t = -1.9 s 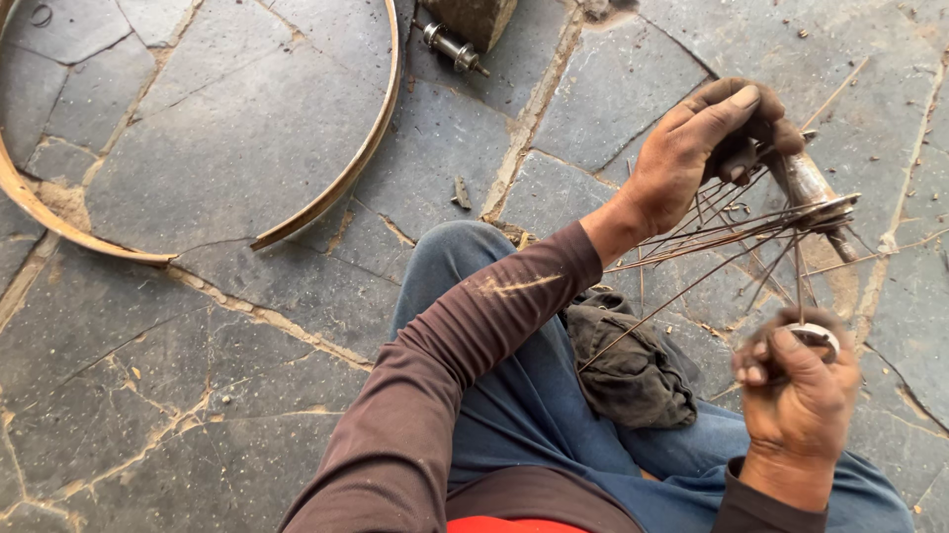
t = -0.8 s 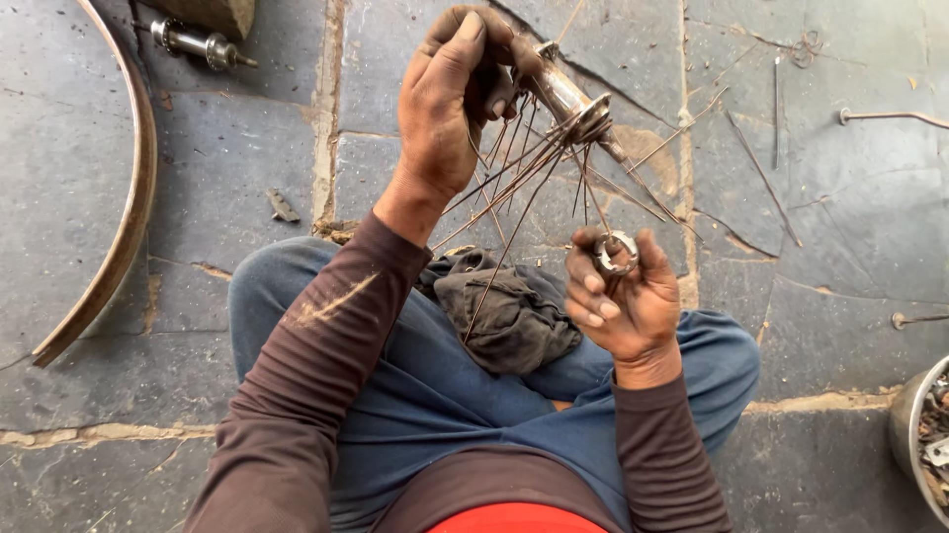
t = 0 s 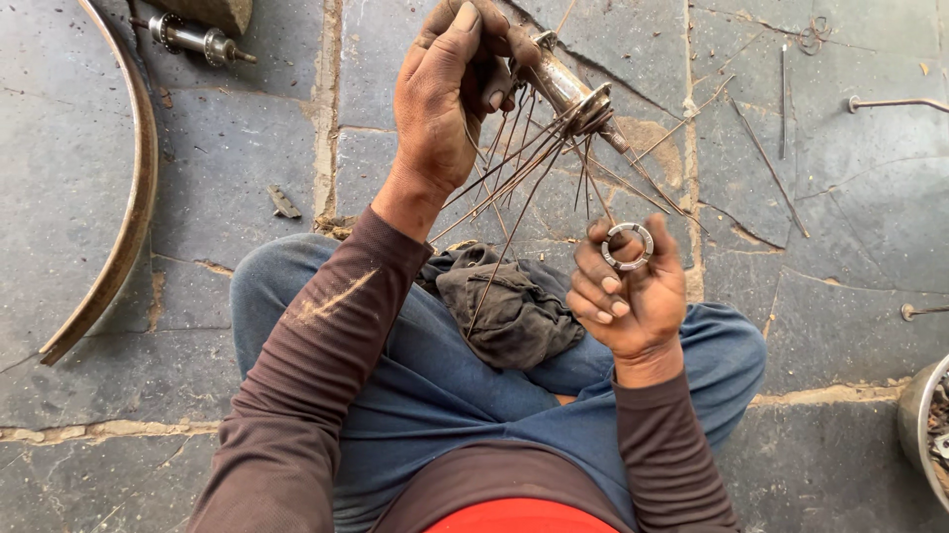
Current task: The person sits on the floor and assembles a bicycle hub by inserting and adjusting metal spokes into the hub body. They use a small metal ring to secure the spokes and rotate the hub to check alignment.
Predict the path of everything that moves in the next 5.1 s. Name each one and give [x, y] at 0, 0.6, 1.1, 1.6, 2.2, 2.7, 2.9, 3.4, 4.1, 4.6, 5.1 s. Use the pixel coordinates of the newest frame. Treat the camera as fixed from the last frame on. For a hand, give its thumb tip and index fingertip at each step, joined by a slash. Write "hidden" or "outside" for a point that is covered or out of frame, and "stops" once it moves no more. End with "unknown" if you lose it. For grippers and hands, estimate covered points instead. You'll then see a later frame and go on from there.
small metal ring spoke key: [627, 246] [616, 246] [613, 251] [623, 242] [606, 247] [617, 237] [615, 239] [573, 238] [580, 248] [622, 175] [612, 140]
right hand: [665, 217]/[601, 238] [616, 243]/[607, 222] [649, 225]/[566, 234] [605, 237]/[629, 241] [607, 239]/[611, 216] [631, 242]/[628, 208] [622, 250]/[628, 211] [573, 225]/[568, 210] [590, 214]/[575, 211] [564, 162]/[641, 100] [574, 136]/[585, 75]

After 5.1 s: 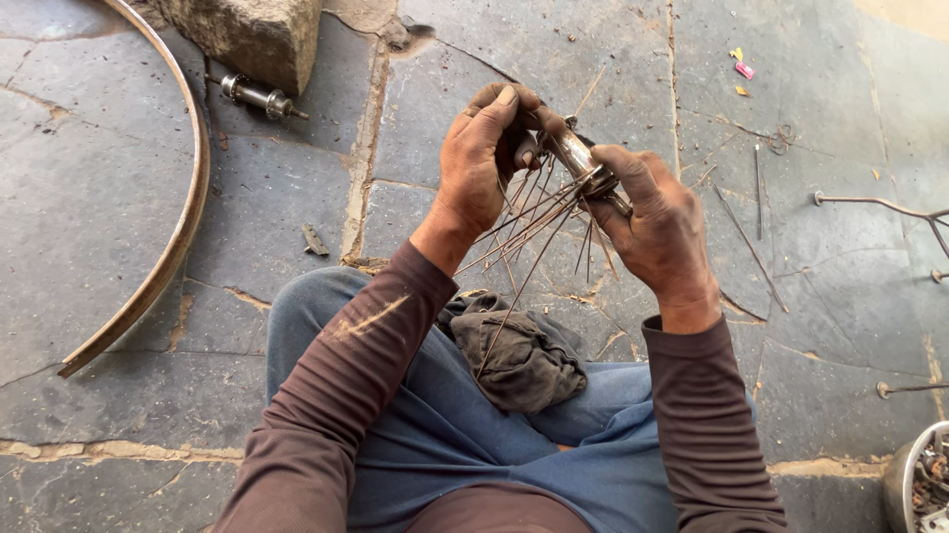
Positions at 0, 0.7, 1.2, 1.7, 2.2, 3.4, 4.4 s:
metal bicycle hub with spokes: [575, 154] [586, 159] [577, 160] [596, 156] [605, 163] [585, 156] [599, 159]
small metal ring spoke key: [618, 204] [630, 209] [629, 212] [628, 214] [631, 224] [615, 216] [622, 222]
thin rusty metal spoke: hidden hidden hidden hidden hidden [510, 130] [476, 137]
left hand: [502, 94]/[527, 104] [465, 80]/[508, 74] [436, 74]/[482, 31] [552, 131]/[518, 66] [553, 155]/[513, 75] [472, 53]/[483, 58] [479, 44]/outside
right hand: [583, 199]/[597, 149] [592, 201]/[610, 154] [586, 209]/[598, 159] [603, 203]/[622, 153] [617, 212]/[628, 166] [603, 206]/[604, 158] [616, 210]/[616, 166]

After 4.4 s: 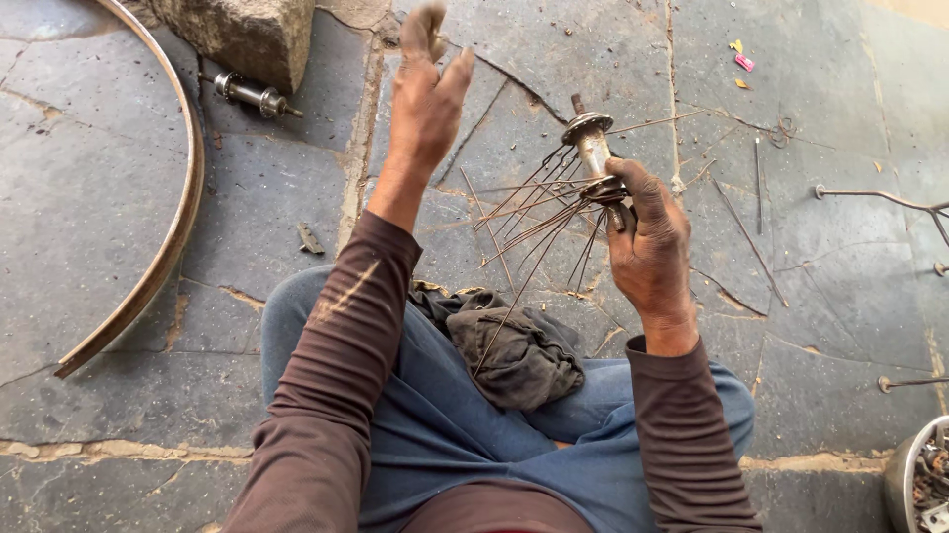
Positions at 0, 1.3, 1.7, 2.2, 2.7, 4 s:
metal bicycle hub with spokes: [595, 154] [577, 155] [566, 156] [578, 170] [576, 170] [538, 151]
left hand: [474, 39]/outside [531, 89]/[539, 100] [545, 134]/[561, 111] [551, 155]/[565, 135] [571, 185]/[567, 150] [530, 157]/[519, 142]
right hand: [613, 205]/[612, 161] [596, 197]/[623, 144] [587, 195]/[608, 146] [605, 226]/[631, 169] [606, 187]/[613, 175] [684, 271]/[713, 259]

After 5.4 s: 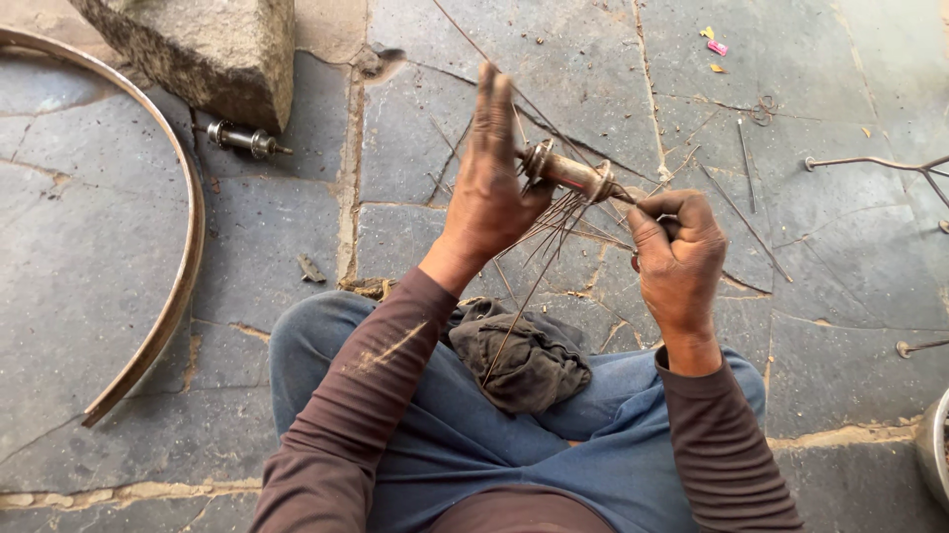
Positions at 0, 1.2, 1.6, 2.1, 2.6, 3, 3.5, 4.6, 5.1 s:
metal bicycle hub with spokes: [569, 173] [479, 127] [495, 131] [530, 160] [532, 168] [595, 168] [596, 171] [587, 152] [508, 159]
small metal ring spoke key: [638, 262] [704, 313] [667, 314] [610, 317] stops
long thin metal spoke: [526, 301] [473, 260] hidden hidden hidden hidden hidden hidden hidden
left hand: [546, 172]/[496, 81] [458, 138]/[424, 71] [489, 149]/[498, 111] [519, 177]/[524, 135] [522, 181]/[532, 148] [543, 212]/[548, 153] [533, 199]/[540, 145] [512, 137]/[465, 94] [487, 107]/[458, 110]
right hand: [634, 207]/[643, 212] [703, 270]/[726, 262] [609, 326]/[609, 311] [521, 292]/[538, 247] [560, 199]/[561, 186] [608, 187]/[605, 171] [577, 215]/[590, 182] [560, 196]/[569, 187] [505, 207]/[521, 186]

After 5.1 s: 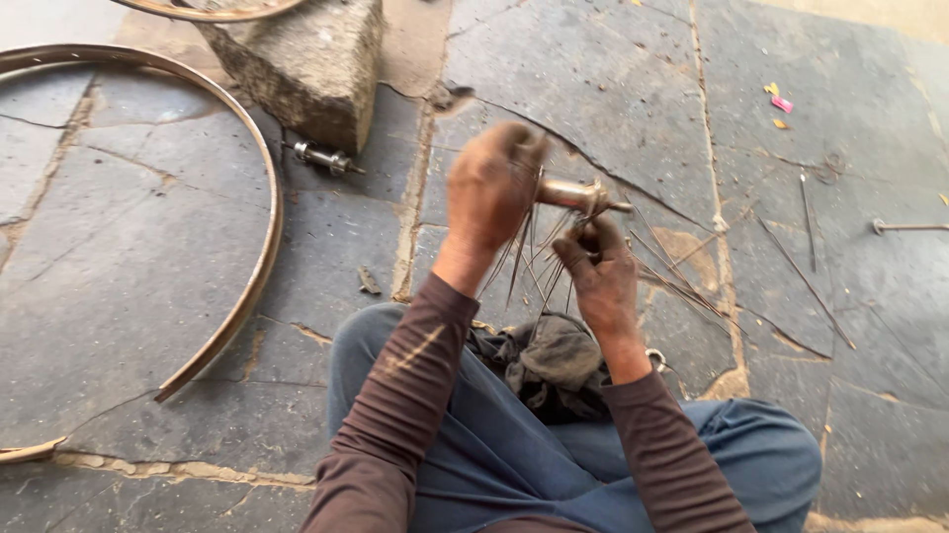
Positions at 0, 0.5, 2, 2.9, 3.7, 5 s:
metal bicycle hub with spokes: [565, 194] [583, 189] [554, 155] [602, 159] [608, 182] [616, 212]
left hand: [551, 144]/[522, 145] [584, 190]/[576, 161] [541, 157]/[533, 124] [564, 209]/[593, 148] [572, 223]/[603, 159] [575, 232]/[613, 184]
right hand: [557, 240]/[574, 220] [667, 214]/[655, 186] [605, 297]/[596, 292] [588, 246]/[579, 224] [621, 254]/[620, 251] [811, 189]/[810, 178]

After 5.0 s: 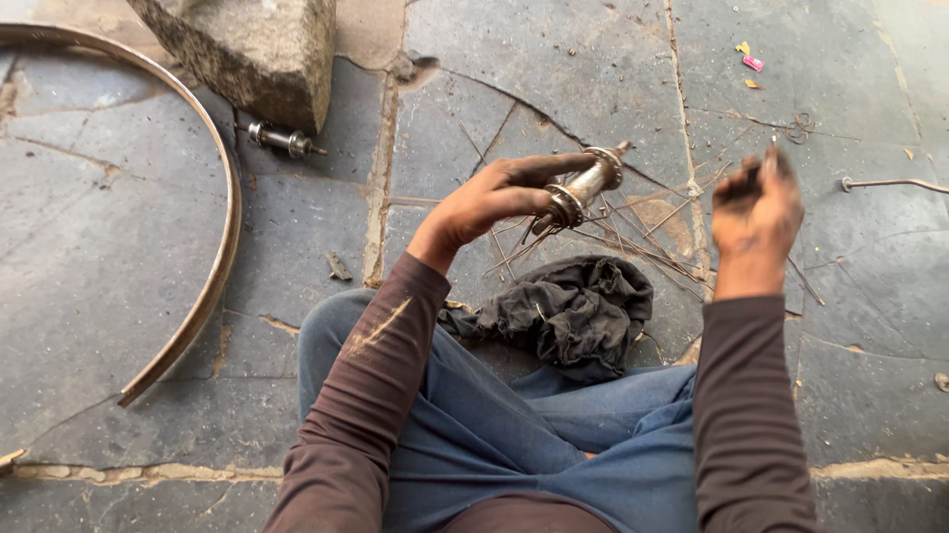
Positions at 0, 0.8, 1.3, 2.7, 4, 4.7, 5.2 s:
metal bicycle hub with spokes: [587, 184] [572, 127] [534, 101] [564, 136] [523, 175] [475, 151] [428, 160]
long thin metal spoke: hidden [533, 278] hidden [650, 282] stops
left hand: [547, 206]/[584, 154] [569, 176]/[558, 105] [519, 153]/[519, 81] [522, 116]/[533, 110] [529, 119]/[483, 59] [439, 94]/[351, 49] [410, 103]/[307, 77]
right hand: [781, 151]/[781, 139] [531, 244]/[511, 251] [636, 305]/[640, 296] [552, 182]/[583, 140] [548, 214]/[557, 208] [692, 293]/[689, 292] [688, 290]/[697, 279]

